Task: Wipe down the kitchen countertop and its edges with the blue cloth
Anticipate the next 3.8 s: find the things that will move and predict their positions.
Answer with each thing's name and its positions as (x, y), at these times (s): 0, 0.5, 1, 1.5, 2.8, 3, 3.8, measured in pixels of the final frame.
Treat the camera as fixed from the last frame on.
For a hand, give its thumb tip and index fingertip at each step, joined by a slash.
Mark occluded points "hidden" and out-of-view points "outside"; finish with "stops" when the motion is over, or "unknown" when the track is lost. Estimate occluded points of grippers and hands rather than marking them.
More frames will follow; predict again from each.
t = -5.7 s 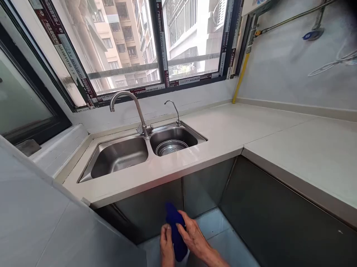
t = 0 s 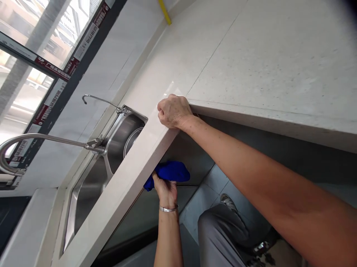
blue cloth: (169, 173) (176, 164) (188, 145) (216, 181) (191, 134) (176, 159) (176, 157)
left hand: (154, 168)/(157, 161) (164, 156)/(167, 153) (177, 134)/(180, 133) (215, 162)/(219, 166) (133, 145)/(141, 144) stops
right hand: (162, 112)/(161, 114) (162, 120)/(159, 121) (245, 209)/(237, 209) (217, 177)/(218, 159) (185, 136)/(192, 117) (170, 164)/(176, 146) (178, 165)/(167, 154)

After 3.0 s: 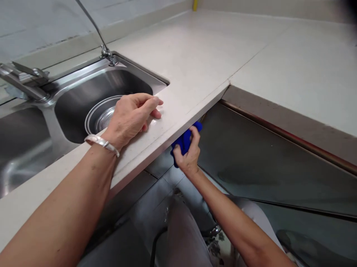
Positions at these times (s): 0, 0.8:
right hand: (176, 146)/(189, 126) (178, 150)/(170, 134)

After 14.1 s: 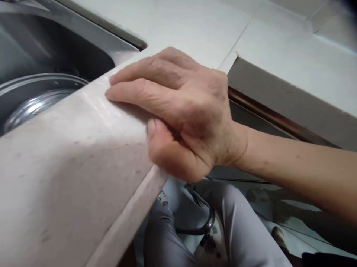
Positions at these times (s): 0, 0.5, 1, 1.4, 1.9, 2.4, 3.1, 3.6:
blue cloth: hidden (156, 185) outside hidden hidden hidden outside hidden
right hand: (153, 127)/(116, 108) (123, 122)/(114, 102) outside/(206, 232) (247, 254)/(216, 237) (155, 153)/(134, 124) (151, 154)/(128, 121) (156, 155)/(134, 126) (157, 151)/(136, 123)

